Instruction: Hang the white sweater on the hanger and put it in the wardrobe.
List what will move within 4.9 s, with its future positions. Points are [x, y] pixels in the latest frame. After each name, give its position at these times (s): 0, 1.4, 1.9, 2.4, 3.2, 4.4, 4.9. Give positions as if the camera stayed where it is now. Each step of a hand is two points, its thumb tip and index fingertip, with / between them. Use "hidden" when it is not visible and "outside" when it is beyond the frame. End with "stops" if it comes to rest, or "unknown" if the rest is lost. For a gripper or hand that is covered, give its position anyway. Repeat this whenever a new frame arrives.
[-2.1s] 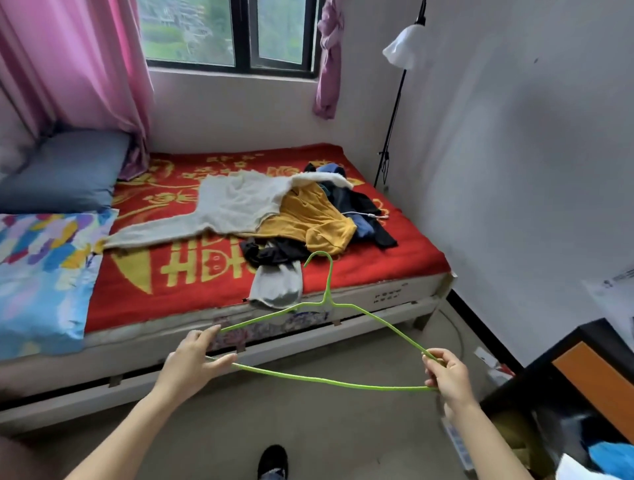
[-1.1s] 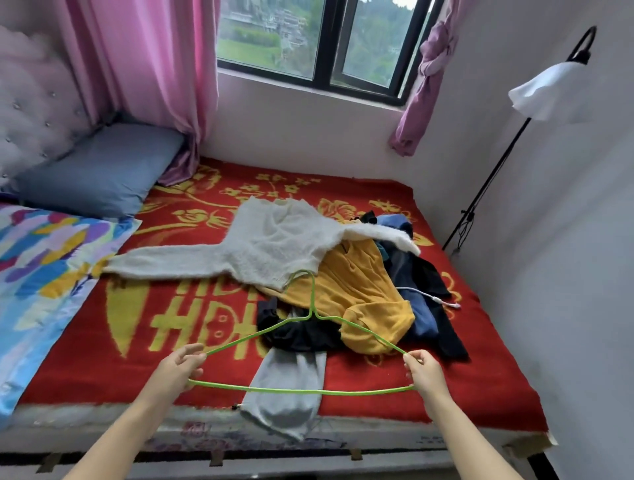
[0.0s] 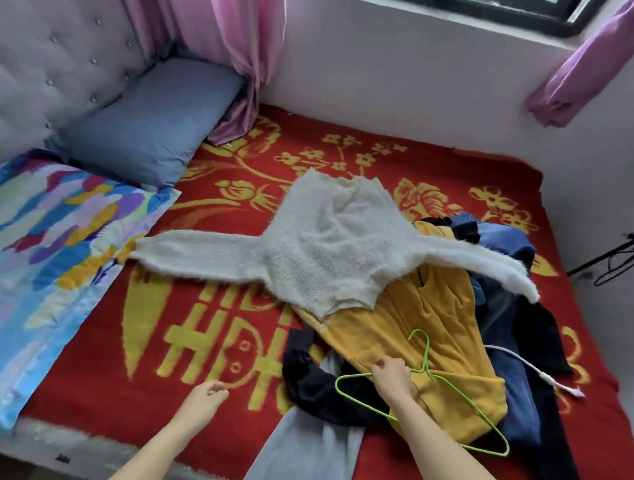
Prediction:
green clothes hanger: [426, 372] [413, 372] stops
white fuzzy sweater: [335, 242] [336, 244] [328, 230] [412, 257] [233, 242] [291, 349] [309, 364]
left hand: [224, 392]/[226, 391] [241, 339]/[244, 339] [271, 310]/[277, 309] [378, 162]/[374, 135] [184, 89]/[148, 108] [232, 334]/[230, 330] [289, 346]/[281, 362]
right hand: [380, 365]/[377, 360] [371, 295]/[371, 297] [402, 238]/[404, 238] [523, 52]/[538, 57] [244, 125]/[243, 142] [342, 320]/[348, 321] [384, 394]/[384, 396]

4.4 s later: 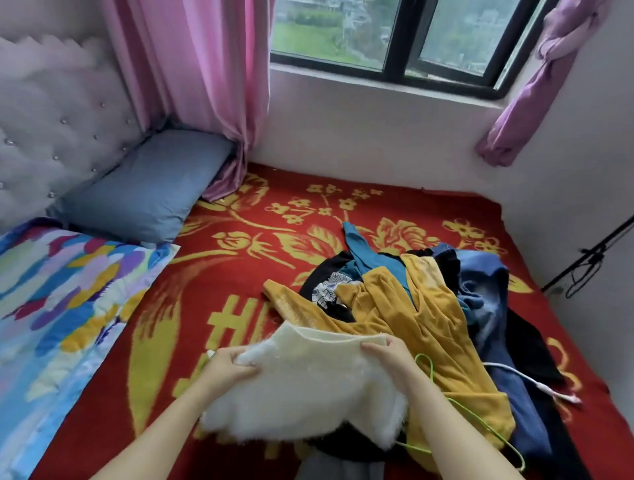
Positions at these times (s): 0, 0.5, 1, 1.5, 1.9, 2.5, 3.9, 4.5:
green clothes hanger: [441, 398] [441, 398] [436, 398] [440, 411] [498, 356] [486, 325] [421, 325] [445, 317]
white fuzzy sweater: [309, 388] [337, 397] [354, 390] [351, 391] [352, 388] [325, 386] [271, 388] [294, 399]
left hand: [260, 373]/[259, 369] [311, 381]/[307, 396] [321, 383]/[328, 391] [319, 383]/[324, 384] [313, 365]/[317, 365] [303, 316]/[306, 316] [260, 314]/[266, 320] [306, 309]/[306, 307]
right hand: [358, 349]/[364, 349] [403, 422]/[404, 424] [435, 404]/[439, 399] [431, 404]/[431, 412] [491, 347]/[501, 361] [481, 306]/[492, 331] [418, 307]/[412, 327] [437, 293]/[435, 320]

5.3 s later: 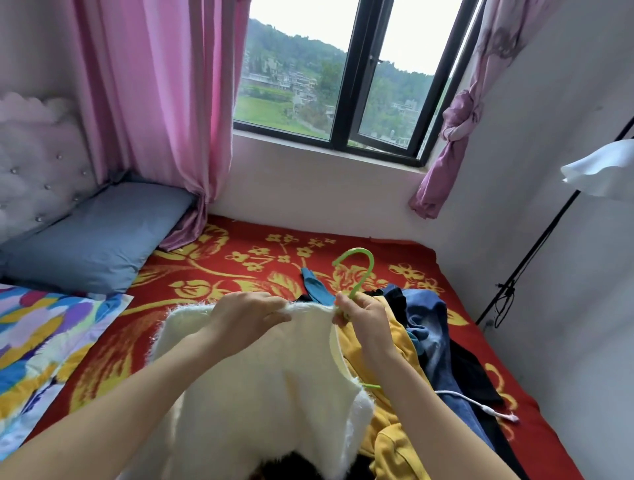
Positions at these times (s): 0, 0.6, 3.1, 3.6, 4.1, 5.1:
green clothes hanger: [347, 305] [295, 248] [164, 150] [235, 167] [254, 184] [151, 211]
white fuzzy sweater: [263, 391] [234, 363] [205, 304] [224, 300] [225, 298] [141, 348]
left hand: [286, 319]/[274, 315] [241, 264]/[239, 267] outside/[6, 104] [161, 186]/[165, 166] [105, 210]/[111, 203] outside
right hand: [335, 294]/[336, 307] [340, 335]/[332, 323] unknown

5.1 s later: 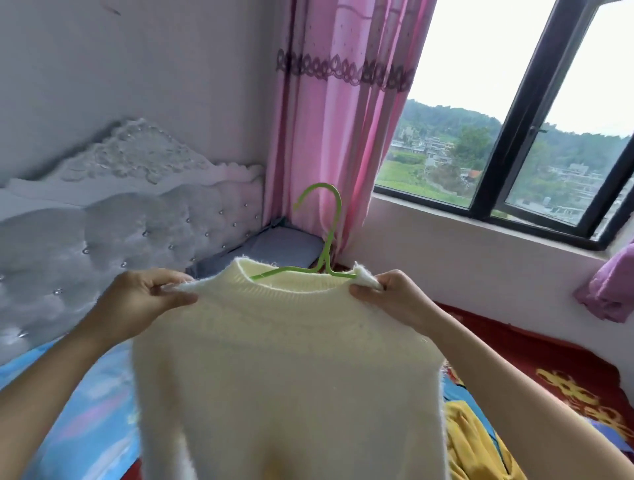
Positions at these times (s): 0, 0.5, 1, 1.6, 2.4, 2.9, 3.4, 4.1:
green clothes hanger: [325, 269] [8, 386] hidden hidden hidden hidden hidden hidden
white fuzzy sweater: [297, 381] outside hidden hidden hidden hidden hidden hidden
left hand: [194, 304]/[198, 292] outside unknown
right hand: [346, 287]/[378, 303] [80, 387]/[130, 386] unknown

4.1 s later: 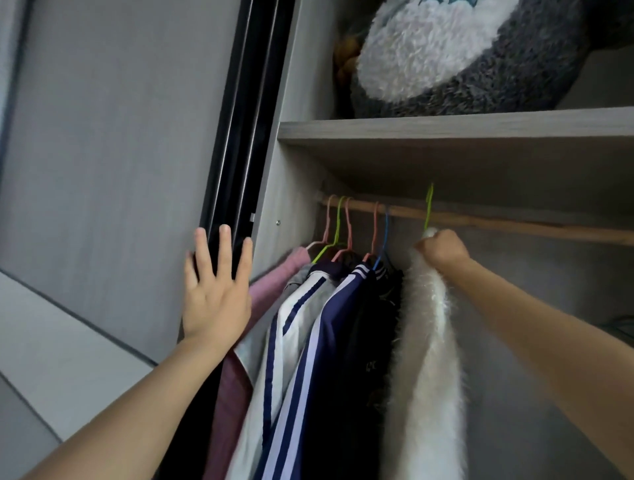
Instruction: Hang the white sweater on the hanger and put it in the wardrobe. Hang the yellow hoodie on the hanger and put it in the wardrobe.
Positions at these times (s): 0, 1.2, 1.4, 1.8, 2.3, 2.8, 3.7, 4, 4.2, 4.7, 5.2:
green clothes hanger: [426, 229] [395, 257] [395, 257] [395, 257] [395, 257] [395, 257] hidden hidden hidden hidden hidden
white fuzzy sweater: [426, 361] [398, 427] [398, 427] [398, 427] [398, 427] [398, 427] [398, 427] hidden hidden hidden hidden
left hand: [236, 289]/[237, 239] [267, 299]/[264, 256] [360, 324]/[359, 283] [452, 377]/[453, 330] [471, 410]/[470, 361] [485, 408]/[469, 368] outside unknown
right hand: [422, 242]/[421, 252] [534, 303]/[549, 300] outside outside outside outside unknown

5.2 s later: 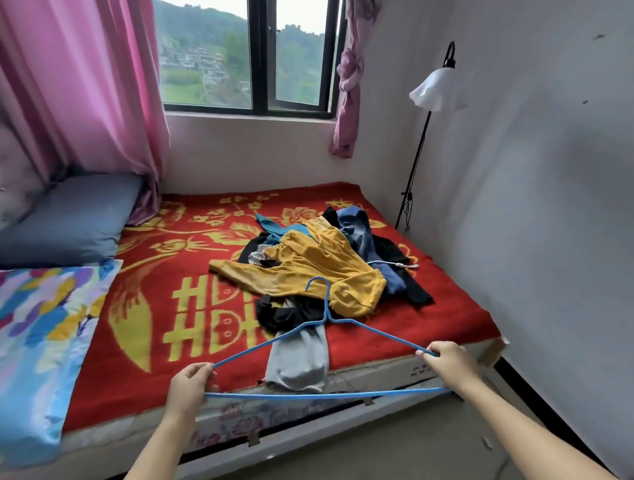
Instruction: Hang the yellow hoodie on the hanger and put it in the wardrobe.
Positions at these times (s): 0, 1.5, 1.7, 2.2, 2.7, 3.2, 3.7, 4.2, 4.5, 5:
blue clothes hanger: [328, 320] [413, 297] [406, 303] [400, 302] stops
yellow hoodie: [312, 265] [312, 265] [312, 265] [312, 265] [322, 268] [324, 236] [297, 186] [281, 261] [286, 305] [279, 309]
left hand: [210, 368]/[216, 371] [343, 299]/[329, 301] [341, 300]/[324, 302] [344, 293]/[326, 297] [326, 308]/[315, 313] [330, 282]/[303, 283] [288, 212]/[265, 206] [252, 233]/[247, 233] [262, 273]/[250, 272] [251, 252]/[245, 245]
right hand: [416, 351]/[427, 364] [422, 279]/[432, 289] [412, 282]/[422, 289] [379, 285]/[375, 275] [370, 281]/[368, 285] [335, 224]/[347, 219] [305, 107]/[310, 112] [308, 201]/[307, 200] [300, 262]/[298, 261] [288, 288]/[270, 283]

